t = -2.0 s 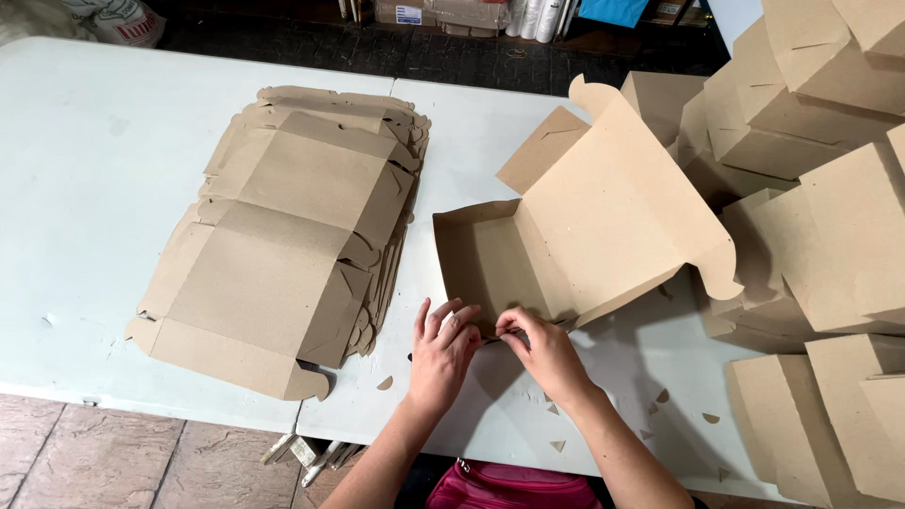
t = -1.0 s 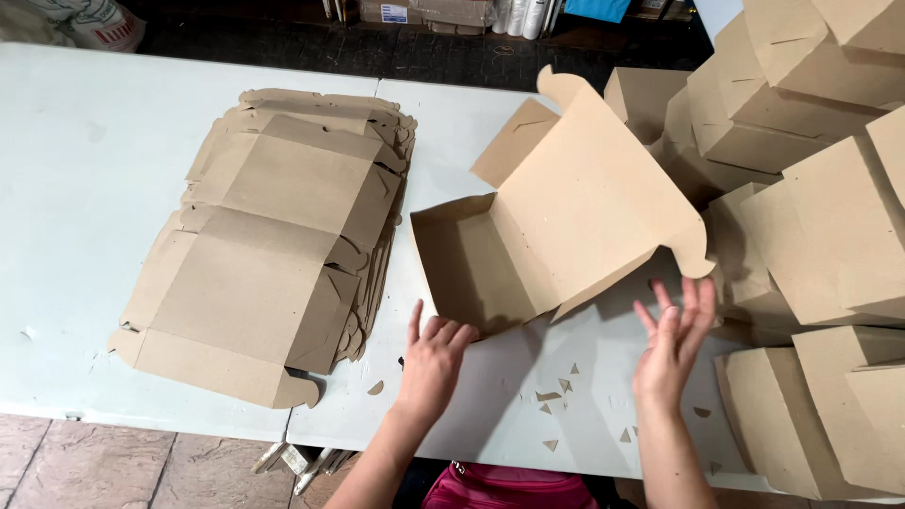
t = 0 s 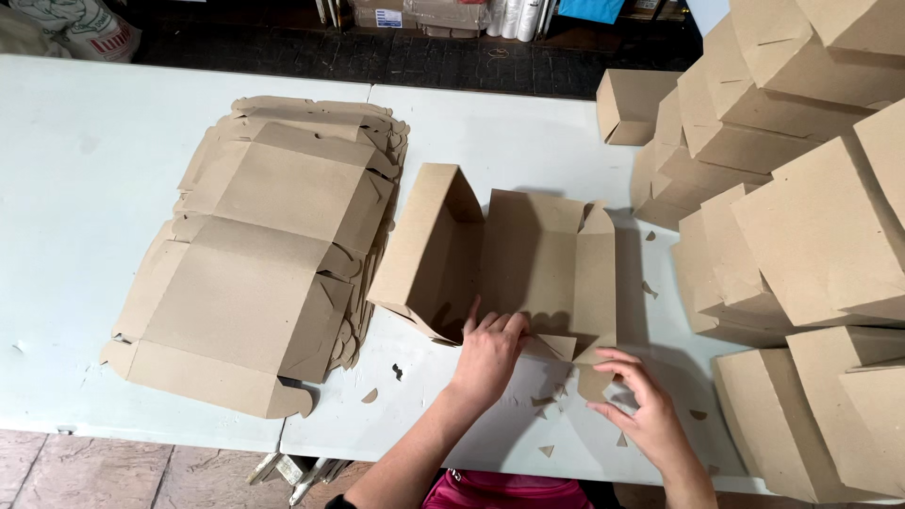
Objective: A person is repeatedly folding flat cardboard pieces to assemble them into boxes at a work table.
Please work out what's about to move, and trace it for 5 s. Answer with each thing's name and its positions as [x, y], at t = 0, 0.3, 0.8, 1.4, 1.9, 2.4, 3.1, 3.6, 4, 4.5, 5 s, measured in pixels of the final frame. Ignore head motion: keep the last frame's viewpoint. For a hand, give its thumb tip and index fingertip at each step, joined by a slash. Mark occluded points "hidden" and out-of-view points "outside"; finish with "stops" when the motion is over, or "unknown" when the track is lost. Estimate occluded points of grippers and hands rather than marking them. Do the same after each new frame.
brown cardboard box with hinged lid: [502, 266] [510, 269] [498, 268] [486, 270] [486, 276] [491, 262] [516, 252] [491, 252] [486, 246] [488, 240] [494, 268]
left hand: [523, 333]/[518, 338] [535, 349]/[524, 356] [524, 342]/[526, 353] [470, 356]/[494, 339] [480, 373]/[487, 347] [419, 295]/[448, 296] [433, 327]/[450, 328] [509, 390]/[490, 367] [479, 356]/[478, 364] [482, 347]/[482, 351] [443, 349]/[438, 314]
right hand: [589, 406]/[596, 372] [585, 369]/[591, 370] [558, 364]/[571, 364] [536, 349]/[534, 344] [601, 352]/[571, 343] [511, 420]/[505, 384] [558, 368]/[554, 358] [525, 353]/[525, 355] [511, 343]/[504, 331] [507, 337]/[507, 320] [550, 350]/[554, 352]

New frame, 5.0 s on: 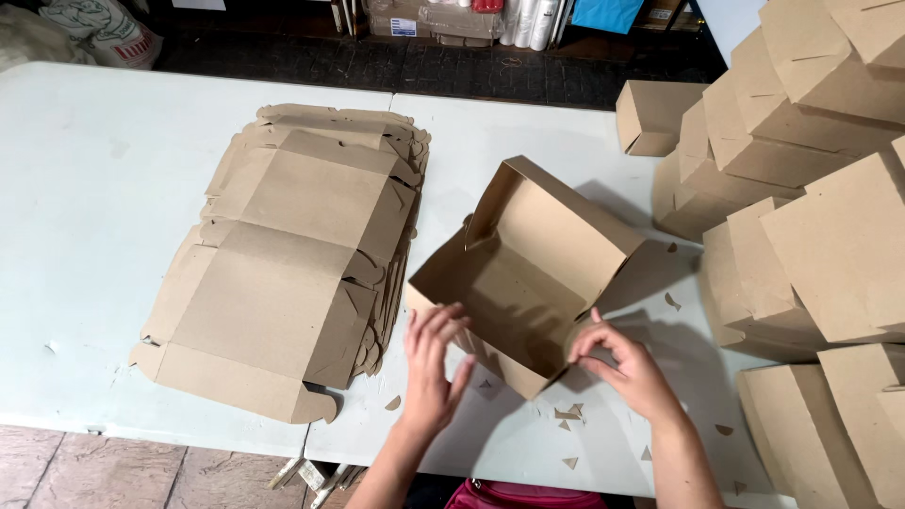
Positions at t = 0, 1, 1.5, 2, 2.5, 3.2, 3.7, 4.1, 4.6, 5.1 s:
brown cardboard box with hinged lid: [523, 276] [501, 273] [484, 271] [508, 246] [503, 250] [516, 247] [510, 242] [497, 247] [508, 279] [510, 277]
left hand: [473, 356]/[468, 321] [470, 346]/[492, 353] [418, 345]/[466, 326] [469, 336]/[467, 336] [490, 342]/[487, 342] [496, 341]/[491, 348] [492, 340]/[492, 343] [494, 352]/[506, 335] [516, 355]/[529, 338] [420, 256]/[425, 234]
right hand: [578, 359]/[582, 361] [527, 393]/[531, 355] [567, 344]/[559, 339] [594, 301]/[595, 290] [538, 337]/[541, 333] [528, 339]/[527, 341] [525, 337]/[524, 340] [553, 331]/[625, 281] [524, 306]/[554, 242] [583, 317]/[602, 294]

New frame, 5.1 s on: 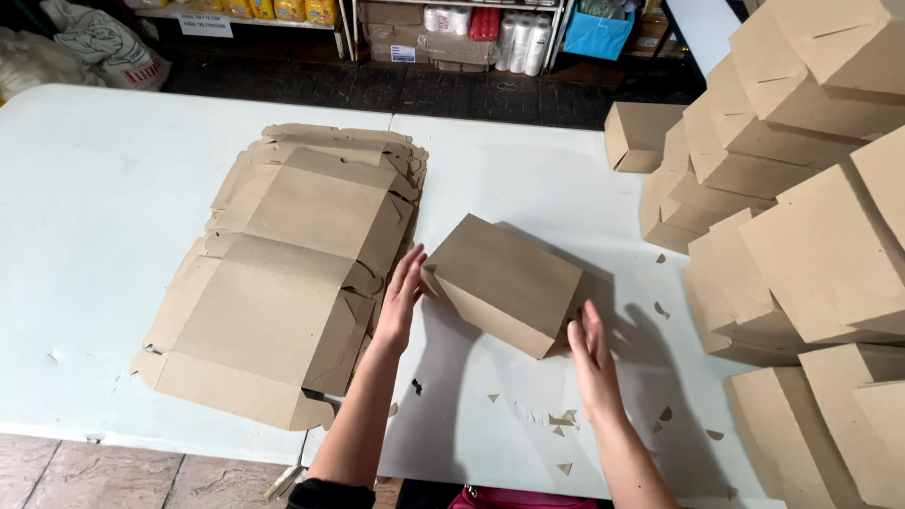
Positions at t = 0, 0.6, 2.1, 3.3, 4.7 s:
brown cardboard box with hinged lid: [502, 283] [510, 286] [636, 94] [652, 105] [652, 105]
brown die-cut cardboard box blank: [283, 262] [283, 262] [283, 262] [288, 251] [232, 182]
left hand: [417, 264]/[422, 245] [445, 300]/[440, 278] [450, 299]/[444, 275] [346, 358]/[318, 320] [179, 147]/[171, 167]
right hand: [572, 322]/[591, 302] [556, 324]/[574, 304] [634, 109]/[628, 120] [553, 377]/[539, 367] [519, 402]/[499, 395]

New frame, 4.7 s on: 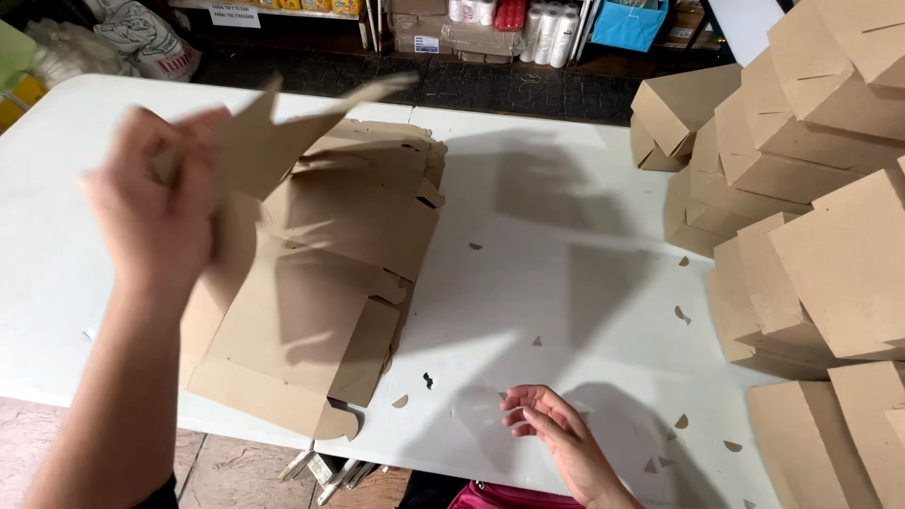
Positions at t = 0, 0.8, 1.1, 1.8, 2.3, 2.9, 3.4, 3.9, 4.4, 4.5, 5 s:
brown die-cut cardboard box blank: [247, 177] [531, 321] [559, 328] [561, 327] [563, 327] [558, 327] [551, 332] [540, 331] [517, 286] stops
stack of flat cardboard blanks: [322, 271] [322, 271] [317, 265] [313, 262] [318, 257] [318, 238] [312, 236] [254, 222] stops
left hand: [191, 144]/[182, 164] [378, 348]/[404, 339] [389, 340]/[392, 298] [391, 337]/[391, 311] [240, 404]/[214, 407] [393, 324]/[380, 278] [410, 275]/[421, 238] [350, 257]/[358, 221] [379, 348]/[388, 345] [388, 368]/[394, 364] [383, 410]/[396, 383]
right hand: [527, 408]/[507, 399] [615, 364]/[624, 345] [646, 376]/[645, 355] [645, 383]/[644, 368] [645, 389]/[643, 374] [639, 388]/[636, 381] [636, 391]/[635, 376] [622, 383]/[623, 365] [617, 333]/[630, 313] [619, 354]/[635, 332] [631, 410]/[645, 398]

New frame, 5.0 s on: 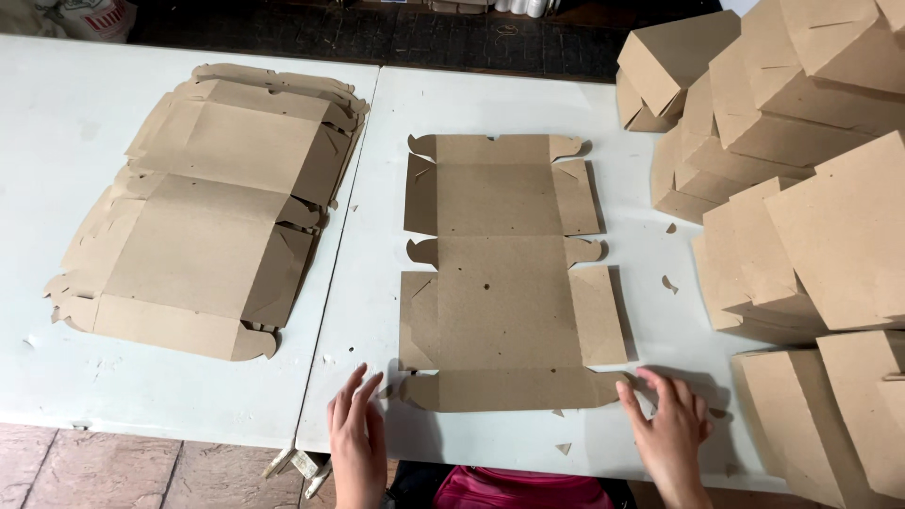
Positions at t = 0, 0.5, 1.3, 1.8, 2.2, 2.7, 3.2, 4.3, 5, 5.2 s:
brown die-cut cardboard box blank: [505, 270] [506, 261] [510, 259] [509, 251] [507, 248] [513, 247] [482, 242] [418, 275] [419, 274] [445, 282]
left hand: [368, 406]/[380, 377] [427, 378]/[426, 370] [450, 379]/[454, 360] [453, 320]/[440, 302] [452, 321]/[443, 302] [398, 307]/[420, 295] [463, 334]/[450, 332] [518, 328]/[508, 335] [519, 350]/[511, 329] [468, 382]/[466, 330]
right hand: [622, 388]/[635, 373] [578, 382]/[586, 367] [563, 397]/[561, 367] [561, 325]/[570, 314] [556, 319]/[561, 311] [484, 358]/[486, 309] [562, 343]/[554, 345] [544, 347]/[543, 345] [544, 347]/[552, 339] [573, 335]/[575, 329]

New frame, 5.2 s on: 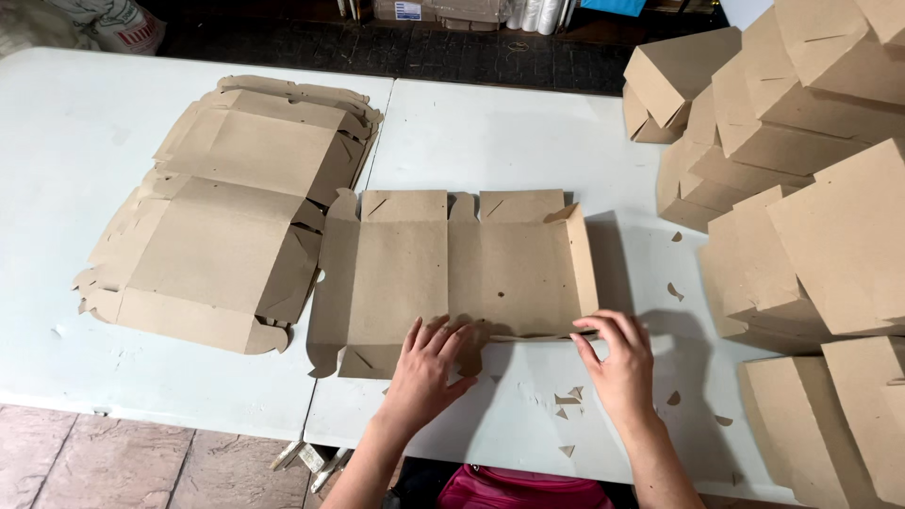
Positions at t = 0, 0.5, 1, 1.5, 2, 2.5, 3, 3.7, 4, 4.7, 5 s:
brown die-cut cardboard box blank: [452, 280] [452, 280] [457, 265] [464, 260] [512, 217] [549, 233] [550, 223] [540, 205] [541, 204] [541, 204] [548, 215]
left hand: [474, 377]/[472, 325] [461, 340]/[458, 335] [489, 326]/[499, 327] [491, 333]/[498, 328] [533, 347]/[518, 330] [487, 322]/[486, 297] [468, 345]/[455, 344] [480, 333]/[469, 331] [482, 329]/[471, 331] [476, 328]/[472, 330] [482, 325]/[479, 328]
right hand: [576, 333]/[579, 326] [527, 330]/[526, 328] [520, 332]/[526, 318] [529, 336]/[529, 325] [524, 359]/[521, 342] [533, 381]/[531, 351] [507, 354]/[505, 348] [509, 323]/[507, 320] [514, 322]/[511, 316] [516, 321]/[518, 309] [505, 315]/[503, 306]

